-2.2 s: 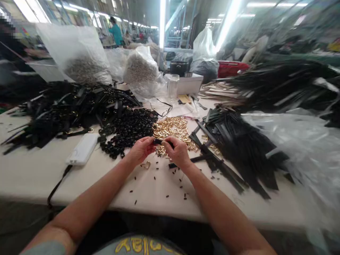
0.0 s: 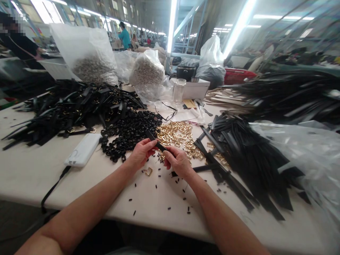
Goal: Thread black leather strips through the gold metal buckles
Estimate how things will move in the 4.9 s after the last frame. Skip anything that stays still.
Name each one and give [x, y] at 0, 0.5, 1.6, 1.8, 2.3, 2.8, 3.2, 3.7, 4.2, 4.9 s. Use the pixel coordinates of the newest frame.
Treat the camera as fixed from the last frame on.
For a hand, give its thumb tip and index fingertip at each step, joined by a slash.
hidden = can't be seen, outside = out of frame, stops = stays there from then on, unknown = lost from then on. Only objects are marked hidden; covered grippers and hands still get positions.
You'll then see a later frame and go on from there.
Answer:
black leather strip with gold buckle: [159, 145] [159, 147] [163, 142] [163, 142] [154, 150] [149, 146] [153, 145] [155, 144] stops
left hand: [157, 141]/[157, 140] [160, 142]/[158, 142] [144, 139]/[143, 135] [150, 141]/[149, 137] [167, 159]/[166, 157] [161, 151]/[159, 147] [159, 145]/[158, 142] [160, 145]/[158, 143] [162, 146]/[160, 145] [163, 146]/[161, 146]
right hand: [163, 151]/[161, 152] [165, 148]/[161, 144] [169, 147]/[165, 148] [169, 146]/[165, 141] [162, 151]/[157, 145] [162, 153]/[159, 154] [164, 152]/[163, 155] [164, 152]/[163, 155] [164, 153]/[166, 158] [161, 151]/[162, 156]

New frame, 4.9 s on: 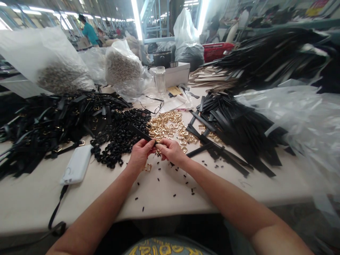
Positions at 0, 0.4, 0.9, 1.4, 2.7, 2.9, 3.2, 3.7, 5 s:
black leather strip with gold buckle: [148, 138] [147, 141] [147, 144] [149, 139] [147, 145] [149, 142] [148, 141] [119, 129] hidden
left hand: [156, 141]/[154, 141] [156, 144]/[156, 142] [157, 145]/[154, 143] [152, 141]/[156, 139] [157, 144]/[153, 143] [155, 144]/[153, 142] [155, 142]/[153, 141] [119, 129]/[119, 128] [75, 130]/[73, 133]
right hand: [155, 146]/[158, 150] [155, 142]/[157, 150] [156, 149]/[158, 145] [158, 145]/[161, 150] [160, 144]/[163, 146] [159, 146]/[162, 148] [157, 146]/[160, 148] [163, 141]/[161, 142] [189, 129]/[191, 129]

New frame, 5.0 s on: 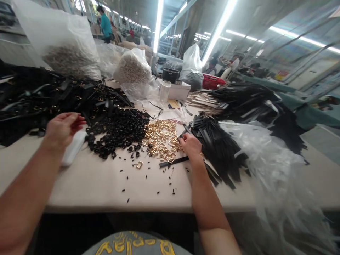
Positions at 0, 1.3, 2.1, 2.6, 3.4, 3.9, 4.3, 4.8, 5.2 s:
black leather strip: [183, 136] [157, 143] [154, 147] [149, 149] [167, 139] [156, 147] stops
left hand: [79, 114]/[76, 116] [149, 138]/[147, 138] [146, 141]/[147, 138] [149, 142]/[145, 148] [154, 152]/[154, 151] [150, 151]/[150, 152] [149, 151]/[149, 152] [151, 150]/[151, 147] [151, 149]/[151, 148]
right hand: [179, 138]/[181, 139] [155, 145]/[158, 140] [153, 149]/[154, 146] [153, 151]/[154, 151] [161, 138]/[165, 139] [156, 148]/[156, 142] [152, 152]/[153, 150] [154, 150]/[156, 152] [153, 150]/[156, 153]

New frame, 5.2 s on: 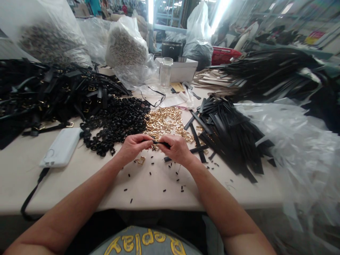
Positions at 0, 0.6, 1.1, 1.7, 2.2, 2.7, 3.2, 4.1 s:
black leather strip: [161, 143] [160, 138] [159, 141] [167, 135] [161, 139] [157, 141] stops
left hand: [153, 143]/[154, 142] [147, 134]/[145, 133] [154, 140]/[148, 143] [132, 130]/[130, 131] [139, 150]/[139, 152] [149, 139]/[145, 140] [150, 138]/[147, 140] [152, 145]/[151, 141]
right hand: [157, 144]/[160, 147] [160, 139]/[163, 141] [154, 142]/[154, 137] [164, 135]/[165, 138] [160, 139]/[162, 141] [155, 141]/[158, 142] stops

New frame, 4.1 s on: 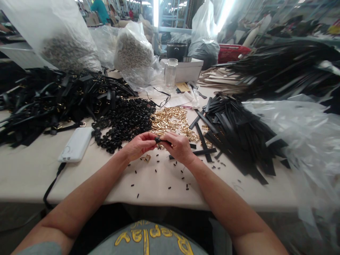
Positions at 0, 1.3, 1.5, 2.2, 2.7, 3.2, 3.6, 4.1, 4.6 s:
black leather strip: [163, 141] [163, 141] [163, 141] [161, 141] [162, 137] [169, 133] stops
left hand: [157, 143]/[156, 139] [158, 139]/[154, 143] [156, 137]/[152, 142] [157, 138]/[152, 144] [140, 124]/[140, 127] [133, 126]/[132, 127] [136, 143]/[136, 143] [148, 149]/[146, 150] [144, 159]/[145, 161]
right hand: [160, 140]/[161, 142] [159, 143]/[165, 145] [161, 143]/[165, 143] [156, 142]/[158, 141] [163, 137]/[166, 141] [168, 134]/[171, 137] [168, 135]/[169, 137] stops

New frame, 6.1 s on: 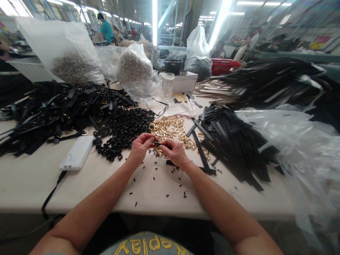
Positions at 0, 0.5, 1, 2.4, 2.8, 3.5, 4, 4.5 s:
left hand: [155, 138]/[154, 138] [156, 140]/[155, 135] [152, 138]/[152, 133] [157, 141]/[157, 143] [156, 140]/[154, 139] [156, 142]/[154, 139] [156, 143]/[154, 138] [156, 145]/[154, 139]

